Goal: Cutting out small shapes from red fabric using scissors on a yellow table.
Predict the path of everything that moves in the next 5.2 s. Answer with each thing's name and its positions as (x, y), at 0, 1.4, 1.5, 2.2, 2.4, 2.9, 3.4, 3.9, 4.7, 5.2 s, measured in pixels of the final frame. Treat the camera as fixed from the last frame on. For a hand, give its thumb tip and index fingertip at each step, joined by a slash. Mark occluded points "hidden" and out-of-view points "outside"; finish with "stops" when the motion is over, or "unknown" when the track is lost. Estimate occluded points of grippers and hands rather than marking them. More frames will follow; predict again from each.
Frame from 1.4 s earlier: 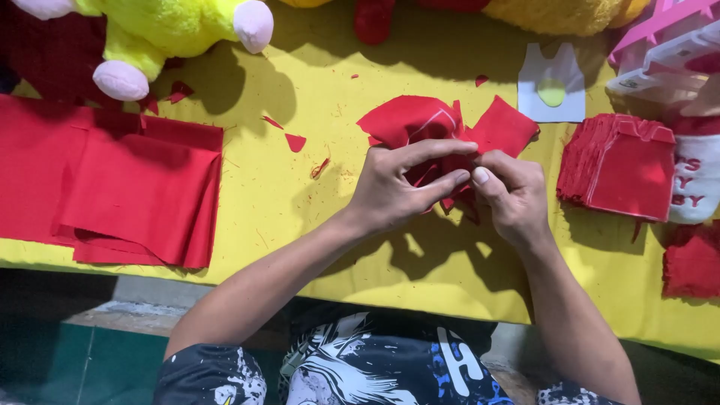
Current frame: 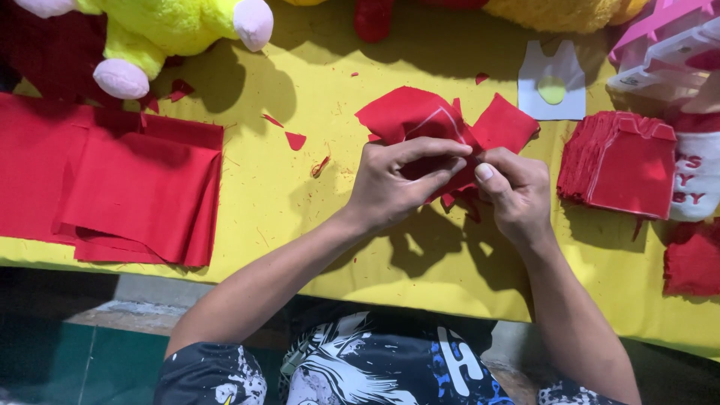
red fabric piece with white traced outline: (428, 132) (428, 134) (429, 134) (429, 136) (430, 134) (430, 134) (433, 137) (433, 136) (434, 152) (435, 156)
left hand: (466, 163)/(470, 149) (457, 166)/(465, 158) (456, 165)/(464, 157) (466, 165)/(469, 152) (468, 165)/(472, 149) (472, 166)/(475, 141) (470, 167)/(470, 152) (472, 169)/(473, 151) (474, 172)/(478, 148) (477, 174)/(480, 147)

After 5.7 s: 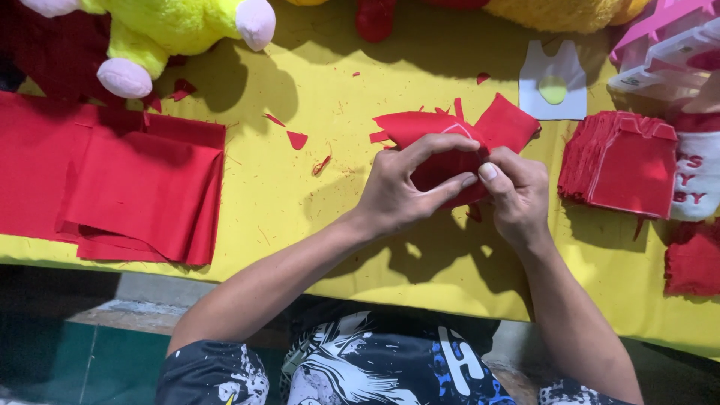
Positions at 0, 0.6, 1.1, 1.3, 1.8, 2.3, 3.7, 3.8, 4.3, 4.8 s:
red fabric piece with white traced outline: (439, 160) (440, 159) (442, 159) (444, 161) (446, 163) (448, 151) (452, 166) (453, 174) (454, 183) (452, 184)
left hand: (476, 177)/(479, 141) (477, 178)/(479, 137) (474, 181)/(478, 143) (473, 181)/(480, 140) (474, 184)/(483, 140) (476, 185)/(473, 118) (446, 148)/(459, 119) (444, 165)/(450, 144) (448, 172)/(457, 161) (451, 168)/(459, 153)
right hand: (486, 164)/(478, 180) (487, 164)/(474, 175) (485, 161)/(470, 171) (484, 162)/(472, 172) (488, 166)/(475, 178) (497, 161)/(486, 179) (472, 186)/(479, 189) (473, 190)/(481, 193) (474, 191)/(478, 193) (485, 178)/(480, 152)

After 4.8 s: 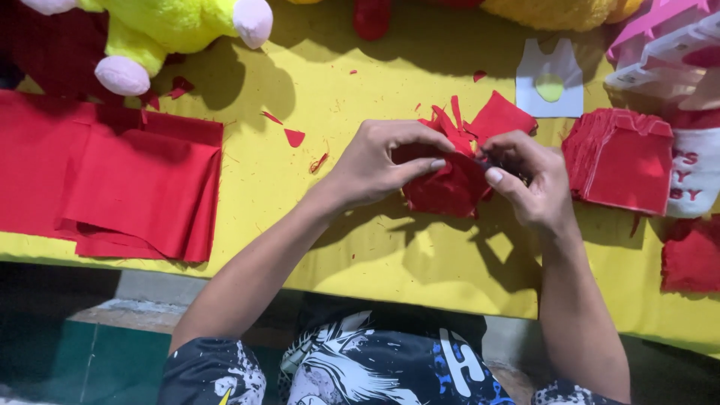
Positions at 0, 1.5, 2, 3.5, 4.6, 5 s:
red fabric piece with white traced outline: (448, 180) (438, 182) (439, 188) (441, 194) (438, 190) (445, 193)
small black thread snips: (502, 165) (486, 166) (485, 169) (491, 173) (487, 171) (495, 181)
left hand: (447, 164)/(455, 149) (444, 162)/(452, 144) (451, 173)/(461, 156) (455, 181)/(468, 163) (446, 173)/(460, 127) (459, 181)/(463, 138)
right hand: (481, 174)/(476, 148) (472, 167)/(466, 152) (472, 171)/(464, 158) (470, 171)/(460, 163) (476, 175)/(466, 164) (468, 183)/(465, 181)

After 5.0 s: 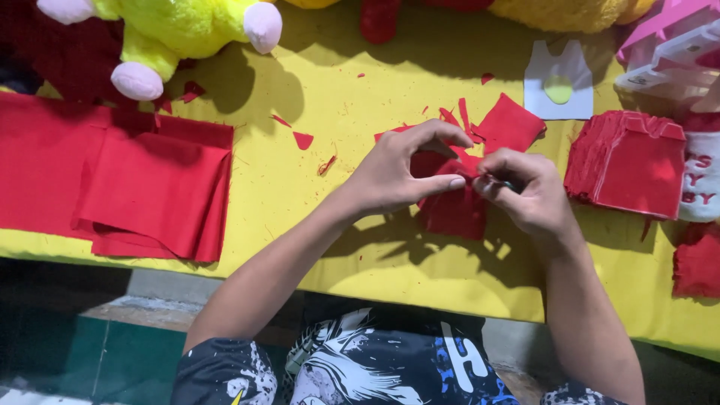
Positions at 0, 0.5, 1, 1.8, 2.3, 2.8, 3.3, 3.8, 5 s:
small black thread snips: (502, 183) (503, 180) (508, 167) (507, 155) (489, 173) (490, 163) stops
left hand: (466, 184)/(471, 141) (439, 167)/(466, 179) (440, 170)/(467, 165) (453, 173)/(468, 155) (450, 162)/(461, 150) (453, 156)/(463, 139) (456, 160)/(466, 140) (461, 162)/(471, 146) (467, 164)/(474, 145)
right hand: (475, 186)/(472, 183) (486, 187)/(487, 187) (487, 168)/(485, 169) (513, 161)/(502, 138) (476, 178)/(466, 159) (484, 161)/(470, 152) stops

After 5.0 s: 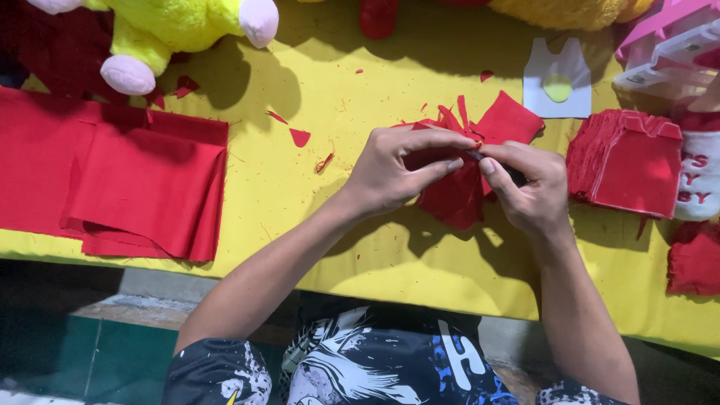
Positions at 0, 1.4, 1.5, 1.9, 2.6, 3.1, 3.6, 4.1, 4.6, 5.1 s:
red fabric piece with white traced outline: (451, 185) (451, 187) (450, 187) (450, 187) (453, 186) (449, 185) (447, 178) (448, 173) (463, 151) (462, 148)
small black thread snips: (495, 164) (494, 165) (494, 166) (495, 166) (496, 166) (513, 163) (511, 165) (524, 168) (551, 162) (541, 160)
left hand: (468, 163)/(476, 144) (466, 166)/(477, 147) (467, 167)/(476, 148) (468, 167)/(477, 148) (467, 164)/(476, 139) (465, 168)/(477, 129) (458, 173)/(468, 112) (461, 162)/(465, 102) (442, 166)/(443, 154) (444, 149)/(448, 92)
right hand: (485, 155)/(471, 151) (483, 158)/(468, 154) (483, 157)/(468, 153) (483, 155)/(470, 158) (487, 159)/(471, 155) (494, 163)/(486, 138) (484, 160)/(482, 161) (476, 167)/(473, 147) (508, 153)/(510, 155) (499, 151)/(503, 152)

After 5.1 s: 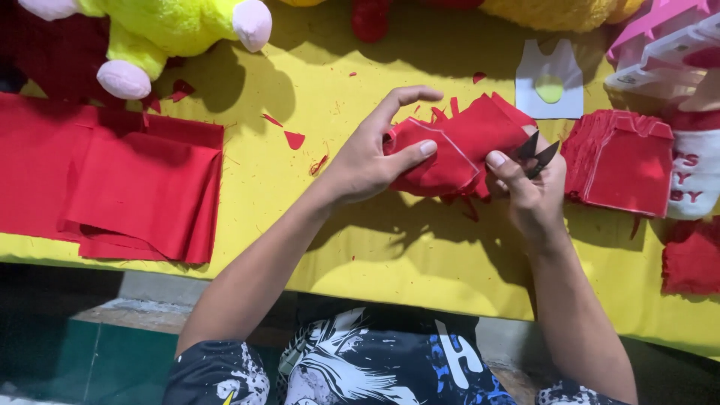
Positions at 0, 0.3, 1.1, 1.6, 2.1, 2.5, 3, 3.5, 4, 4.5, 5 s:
red fabric piece with white traced outline: (456, 149) (459, 149) (454, 145) (449, 142) (436, 135) (437, 131) (438, 131) (442, 133) stops
small black thread snips: (534, 160) (524, 158) (507, 167) (495, 172) (472, 179) (481, 171) (486, 171) stops
left hand: (437, 149)/(440, 93) (419, 151)/(453, 159) (450, 174)/(462, 166) (442, 177)/(458, 164) (445, 168)/(452, 149) (443, 162)/(453, 140) (444, 164)/(457, 144) (448, 168)/(459, 148) stops
right hand: (492, 151)/(497, 152) (488, 155)/(488, 153) (471, 157)/(479, 162) (468, 163)/(484, 134) (456, 192)/(448, 169) (468, 179)/(460, 164) (473, 174)/(465, 166) (471, 173)/(463, 170) (472, 168)/(466, 173) (472, 167)/(471, 178) (468, 165)/(465, 172)

